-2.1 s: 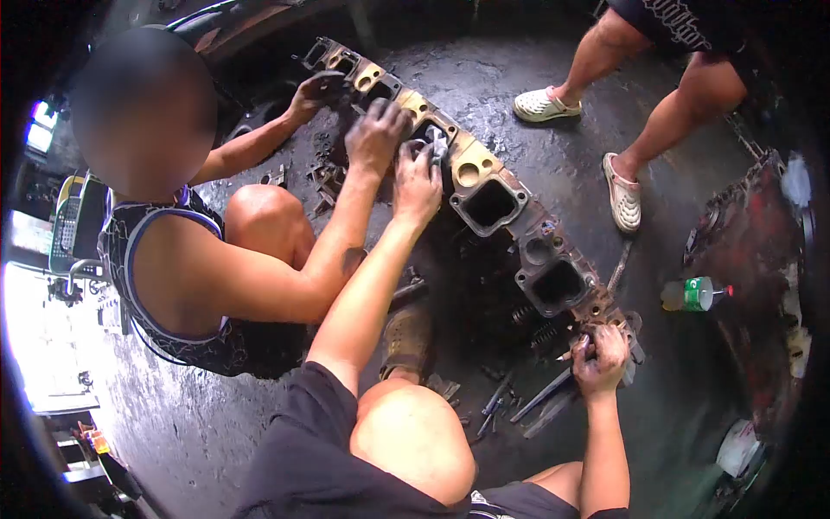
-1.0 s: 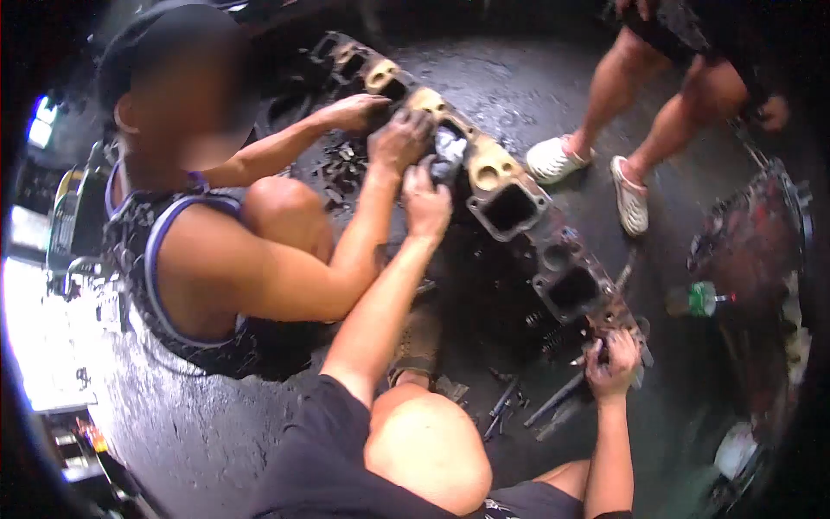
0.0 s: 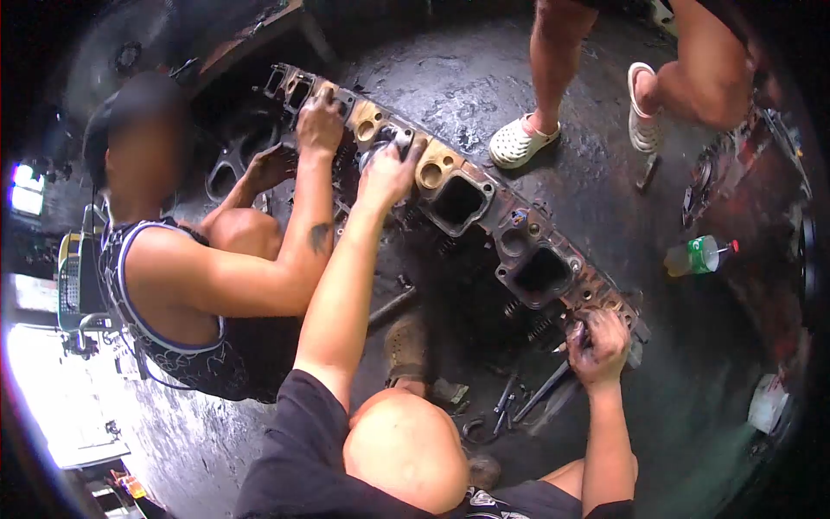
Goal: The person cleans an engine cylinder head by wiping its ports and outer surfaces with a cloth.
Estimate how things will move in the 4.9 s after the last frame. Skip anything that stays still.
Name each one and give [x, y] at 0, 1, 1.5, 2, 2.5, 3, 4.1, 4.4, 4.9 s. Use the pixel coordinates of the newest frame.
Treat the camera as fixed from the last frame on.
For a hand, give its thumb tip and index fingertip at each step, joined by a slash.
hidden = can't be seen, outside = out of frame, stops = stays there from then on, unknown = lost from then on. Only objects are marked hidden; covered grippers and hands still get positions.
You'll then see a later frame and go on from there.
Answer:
grey-white cleaning cloth: [389, 147] [392, 189] [370, 165] [367, 160] [390, 150] [388, 177] [294, 184] [243, 223] [283, 188]
left hand: [423, 143]/[395, 147] [421, 129]/[404, 156] [429, 151]/[407, 146] [425, 128]/[404, 156] [406, 149]/[396, 146] [438, 141]/[433, 143] [255, 139]/[248, 130] [230, 173]/[205, 136] [281, 141]/[286, 137]

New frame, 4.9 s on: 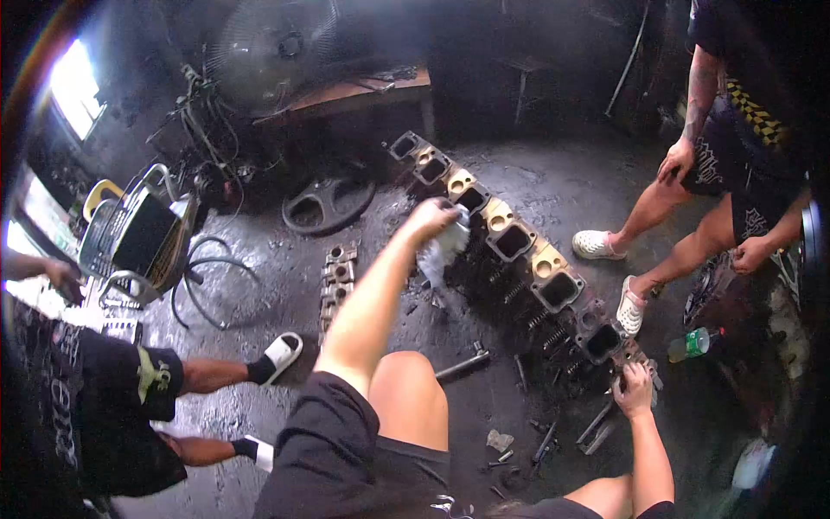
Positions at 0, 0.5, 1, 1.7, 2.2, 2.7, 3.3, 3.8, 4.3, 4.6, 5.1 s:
grey-white cleaning cloth: [444, 247] [478, 252] [538, 259] [586, 332] [586, 333] [585, 333] [552, 401] [602, 353] [565, 386] [538, 384] [597, 343]
left hand: [460, 212]/[453, 208] [528, 269]/[525, 243] [548, 271]/[548, 249] [601, 372]/[610, 344] [593, 378]/[612, 352] [595, 369]/[618, 345] [555, 376]/[553, 366] [598, 367]/[604, 351] [543, 406]/[548, 393] [531, 379]/[524, 368] [617, 372]/[614, 342]

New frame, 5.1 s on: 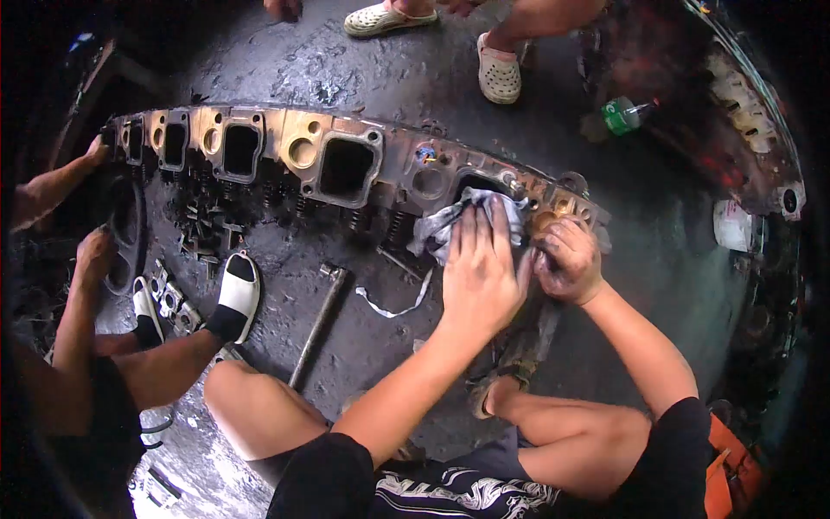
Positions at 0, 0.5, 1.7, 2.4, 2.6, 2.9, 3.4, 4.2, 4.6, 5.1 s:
grey-white cleaning cloth: [464, 221] [491, 214] [495, 238] [489, 213] [480, 222] [487, 228] [460, 232] [463, 231] [466, 224] [459, 226]
left hand: [526, 251]/[496, 206] [501, 227]/[477, 198] [471, 252]/[481, 229] [458, 242]/[492, 222] [455, 233]/[486, 210] [466, 234]/[492, 218] [449, 224]/[445, 214] [454, 223]/[447, 214] [453, 231]/[447, 218] [444, 234]/[435, 222]
right hand: [542, 255]/[537, 236] [542, 258]/[542, 238] [539, 264]/[546, 242] [543, 265]/[548, 241] [546, 265]/[555, 243] [547, 265]/[555, 245] [541, 263]/[550, 241] stops

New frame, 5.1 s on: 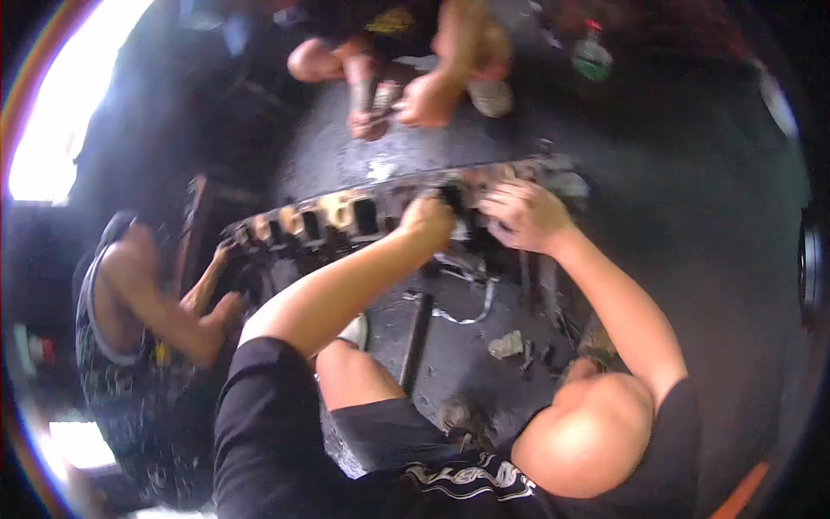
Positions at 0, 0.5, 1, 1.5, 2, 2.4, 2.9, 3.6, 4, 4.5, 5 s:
grey-white cleaning cloth: [454, 227] [435, 211] [436, 216] [439, 221] [447, 209] [441, 215] [437, 221] [370, 290] [386, 307] [421, 310] [298, 272]
left hand: [442, 236]/[436, 230] [456, 242]/[454, 230] [462, 222]/[443, 201] [461, 241]/[454, 217] [458, 201]/[442, 195] [458, 219]/[443, 201] [460, 234]/[449, 210] [398, 240]/[363, 208] [416, 225]/[399, 213] [420, 245]/[413, 225] [236, 260]/[235, 263]
right hand: [494, 225]/[486, 206] [497, 220]/[491, 204] [498, 218]/[491, 203] [497, 218]/[490, 204] [495, 219]/[487, 206] [494, 220]/[487, 208] [496, 224]/[489, 208] [497, 227]/[489, 209] [502, 221]/[493, 206] [499, 221]/[491, 206] [275, 234]/[261, 220]

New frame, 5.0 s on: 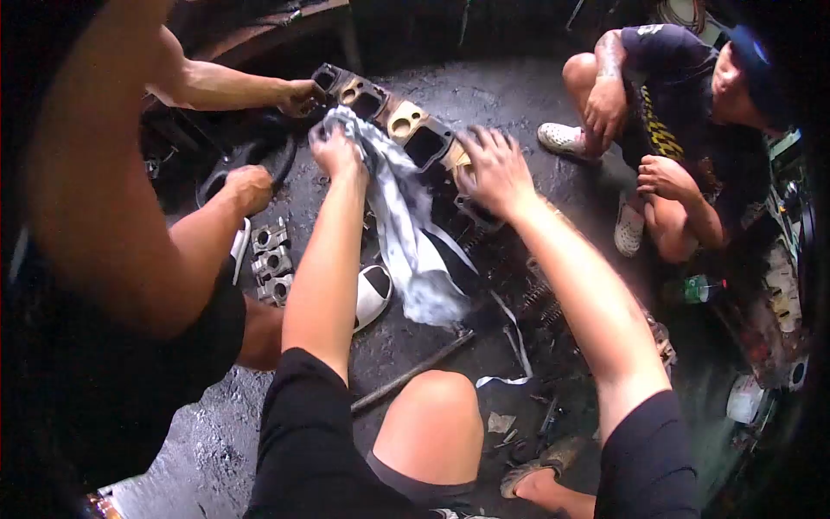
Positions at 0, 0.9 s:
grey-white cleaning cloth: [402, 214] [354, 155]
left hand: [339, 119]/[331, 119] [327, 81]/[318, 86]

